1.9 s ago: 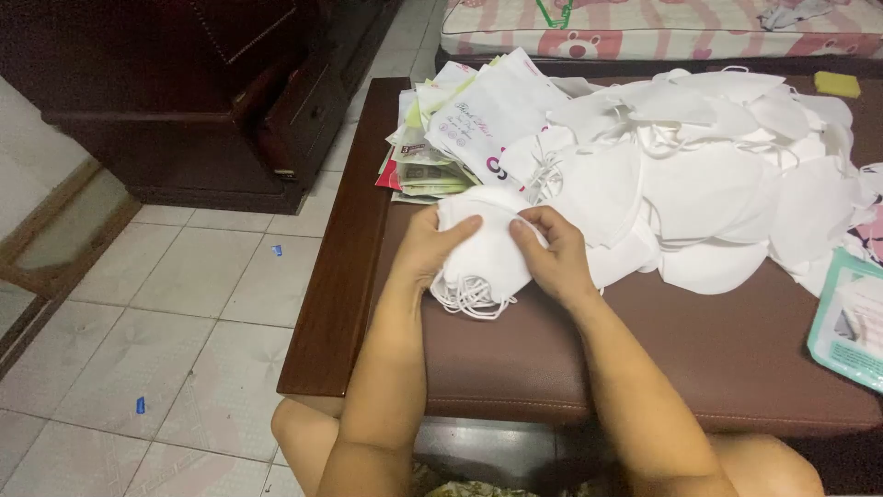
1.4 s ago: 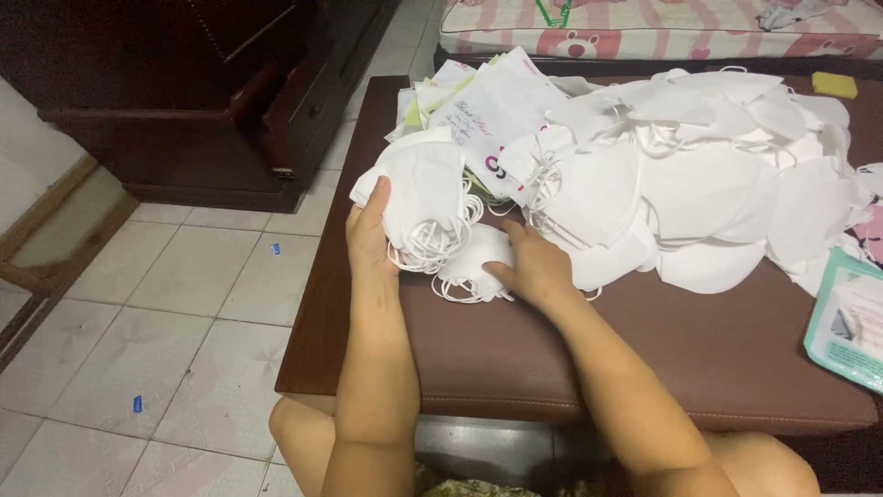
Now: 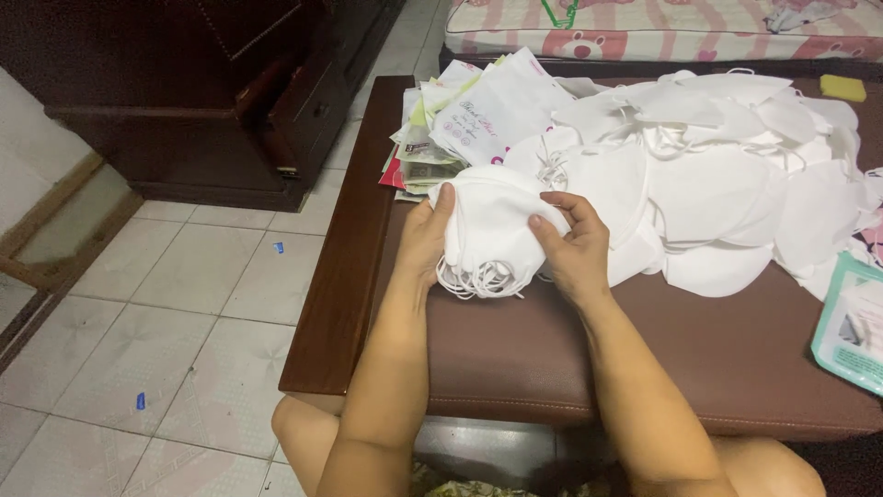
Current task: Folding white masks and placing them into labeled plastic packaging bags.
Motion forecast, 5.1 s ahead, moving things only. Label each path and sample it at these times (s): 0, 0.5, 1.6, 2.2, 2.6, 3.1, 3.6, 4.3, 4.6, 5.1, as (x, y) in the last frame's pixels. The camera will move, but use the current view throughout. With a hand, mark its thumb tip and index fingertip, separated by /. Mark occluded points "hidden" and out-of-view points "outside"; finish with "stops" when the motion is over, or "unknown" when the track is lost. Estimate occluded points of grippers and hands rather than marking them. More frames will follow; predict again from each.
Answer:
stack of folded white masks: (486, 231) (489, 235) (492, 244) (488, 239) (492, 239) (441, 191) (438, 189) (489, 238) (493, 243) (499, 235)
white face mask: (497, 235) (493, 237) (518, 233) (512, 232) (500, 241) hidden hidden hidden hidden hidden
left hand: (449, 184)/(462, 194) (464, 199)/(466, 204) (469, 205)/(474, 209) (468, 204)/(465, 206) (491, 216)/(481, 208) (414, 179)/(421, 172) (410, 182)/(412, 173) (474, 202)/(477, 209) (495, 236)/(484, 223) (493, 227)/(486, 206)
right hand: (533, 215)/(547, 194) (530, 219)/(537, 207) (559, 211)/(565, 211) (562, 212)/(567, 211) (540, 225)/(544, 224) (503, 250)/(513, 221) (513, 270)/(521, 252) (514, 258)/(524, 239) (511, 251)/(522, 240) (603, 216)/(646, 178)

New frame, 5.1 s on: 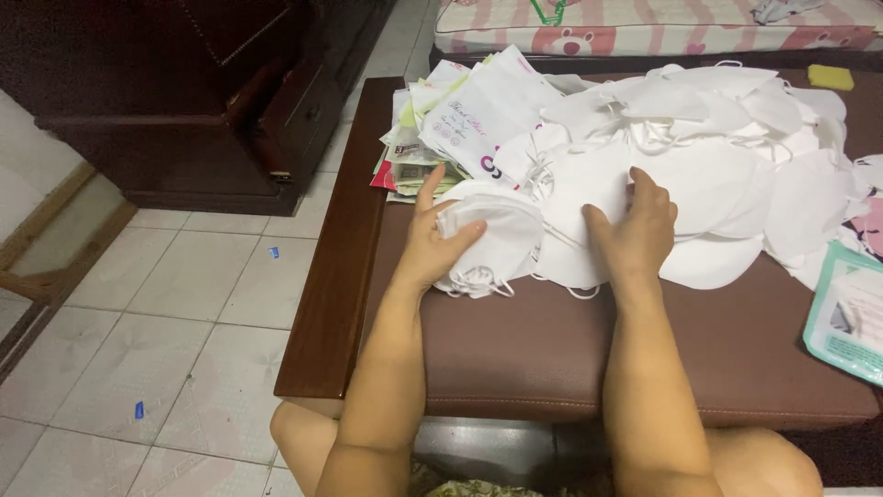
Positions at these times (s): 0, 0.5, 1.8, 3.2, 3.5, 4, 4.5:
stack of folded white masks: (490, 235) (475, 227) (486, 256) (496, 238) stops
white face mask: (585, 185) (591, 176) (502, 243) hidden hidden hidden hidden
white face mask: hidden hidden (590, 184) (580, 190) (601, 184) (497, 243) hidden
left hand: (483, 227)/(476, 206) (468, 208)/(421, 162) (483, 221)/(484, 191) (480, 215)/(475, 215) (478, 214)/(472, 216) (473, 211)/(477, 223) (480, 216)/(473, 219)
right hand: (593, 214)/(635, 175) (632, 180)/(640, 177) (521, 215)/(535, 211) (602, 208)/(620, 192) (650, 177)/(655, 175) (524, 216)/(527, 209) (589, 212)/(632, 181)

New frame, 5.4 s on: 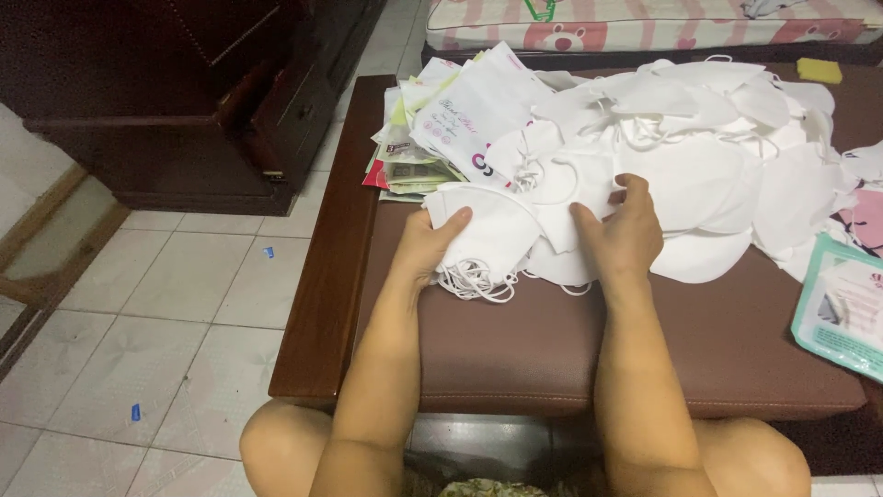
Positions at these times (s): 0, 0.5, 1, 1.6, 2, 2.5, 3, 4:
stack of folded white masks: (483, 237) (480, 234) (462, 225) (405, 177) (474, 256) (477, 260) (482, 260) (410, 194)
white face mask: (573, 193) (583, 189) (536, 221) (549, 223) (503, 253) (501, 249) (498, 254) hidden
white face mask: hidden hidden (500, 293) (474, 306) (474, 306) (474, 306) (474, 306) (491, 279)
left hand: (471, 214)/(463, 218) (467, 210)/(459, 215) (464, 208)/(457, 212) (394, 193)/(387, 188) (473, 211)/(478, 225) (470, 205)/(481, 230) (467, 207)/(478, 231) (373, 178)/(380, 178)
right hand: (581, 208)/(622, 181) (627, 173)/(638, 169) (579, 187)/(581, 180) (599, 184)/(605, 180) (528, 211)/(530, 206) (535, 205)/(534, 200) (526, 215)/(531, 211) (524, 255)/(525, 240)

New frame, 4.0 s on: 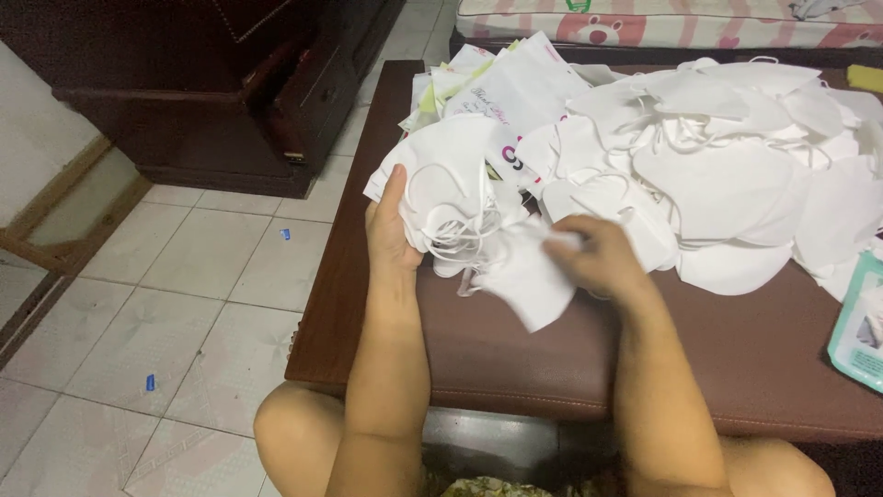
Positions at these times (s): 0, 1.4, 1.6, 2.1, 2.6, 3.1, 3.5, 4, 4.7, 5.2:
stack of folded white masks: (439, 182) (496, 254) (495, 253) (500, 248) (501, 270) (417, 175) (421, 174) (493, 218) (499, 224) (492, 231)
white face mask: (531, 276) (565, 257) (572, 285) (558, 304) (535, 282) hidden hidden hidden hidden hidden
white face mask: hidden hidden hidden hidden hidden (488, 221) (517, 192) (620, 182) (607, 159) (509, 223)
left hand: (403, 164)/(409, 165) (496, 209)/(497, 223) (501, 210)/(500, 224) (507, 212)/(503, 228) (519, 243)/(511, 234) (378, 163)/(387, 161) (387, 162)/(393, 167) (466, 198)/(467, 194) (487, 199)/(477, 201) (483, 192)/(476, 199)
right hand: (551, 252)/(552, 236) (567, 219)/(583, 208) (561, 256)/(575, 235) (542, 269)/(552, 246) (530, 209)/(531, 203) (498, 219)/(531, 181) (539, 189)/(561, 165) (672, 166)/(681, 156) (666, 162)/(664, 163) (555, 206)/(556, 199)

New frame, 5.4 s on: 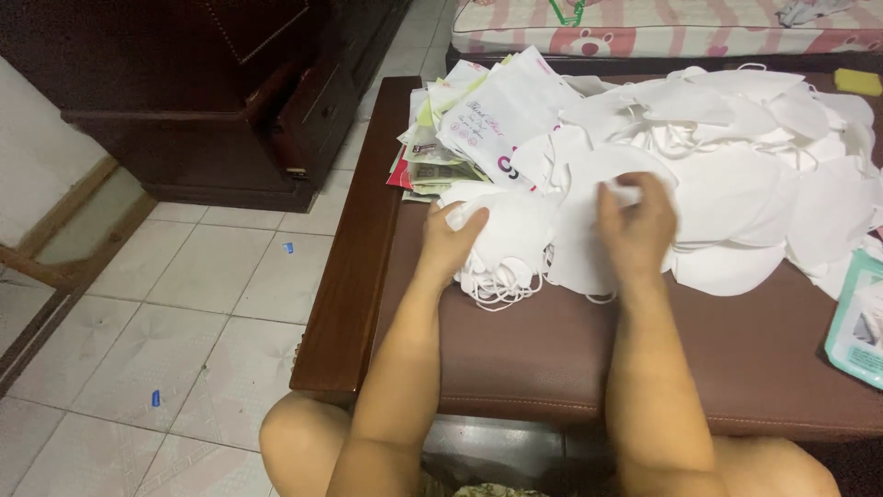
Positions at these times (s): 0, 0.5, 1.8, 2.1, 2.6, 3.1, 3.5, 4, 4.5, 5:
stack of folded white masks: (502, 242) (504, 227) (489, 223) (487, 225) (485, 229) (481, 231) (484, 232) (487, 220) (473, 212) (460, 201)
white face mask: (607, 186) (613, 191) (471, 209) (472, 212) hidden hidden hidden hidden hidden hidden
white face mask: hidden (590, 261) (578, 239) (582, 236) (539, 169) (510, 180) (492, 199) (479, 206) hidden hidden
white face mask: hidden hidden hidden hidden (631, 235) (631, 235) (631, 235) (631, 235) (592, 237) (584, 243)
left hand: (489, 213)/(478, 212) (486, 203)/(470, 184) (456, 201)/(449, 195) (455, 201)/(448, 197) (469, 200)/(460, 196) (468, 194)/(466, 193) (449, 189)/(469, 195) (459, 193)/(457, 196) (442, 190)/(440, 188) (417, 186)/(421, 184)
right hand: (605, 189)/(618, 181) (657, 186)/(666, 180) (596, 232)/(612, 203) (607, 213)/(614, 205) (557, 200)/(564, 215) (514, 216)/(513, 225) (524, 236)/(504, 205) (553, 238)/(552, 194) (617, 232)/(620, 215) (592, 212)/(600, 207)

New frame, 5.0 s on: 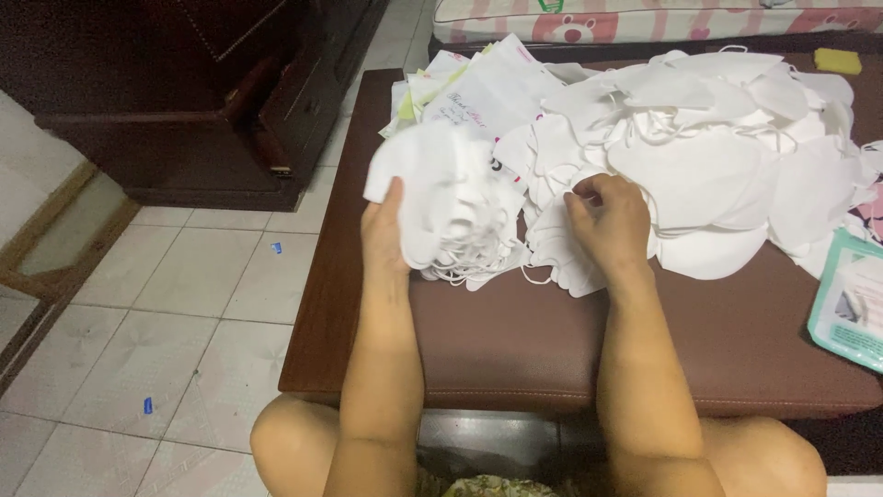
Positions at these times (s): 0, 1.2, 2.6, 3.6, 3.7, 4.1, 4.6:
stack of folded white masks: (439, 196) (461, 214) (464, 214) (469, 222) (466, 218) (475, 220) (473, 225)
white face mask: (563, 232) (566, 203) (647, 146) (589, 254) (632, 315) (632, 315) (595, 264)
left hand: (395, 182)/(399, 180) (432, 192)/(430, 191) (434, 199)/(436, 202) (443, 198)/(442, 202) (437, 200)/(442, 197) (441, 202)/(445, 199) (448, 201)/(445, 198)
right hand: (571, 201)/(578, 195) (609, 178)/(610, 169) (735, 125)/(744, 104) (545, 159)/(545, 124) (623, 195)/(626, 162) (635, 338)/(651, 277) (601, 281)/(611, 256)

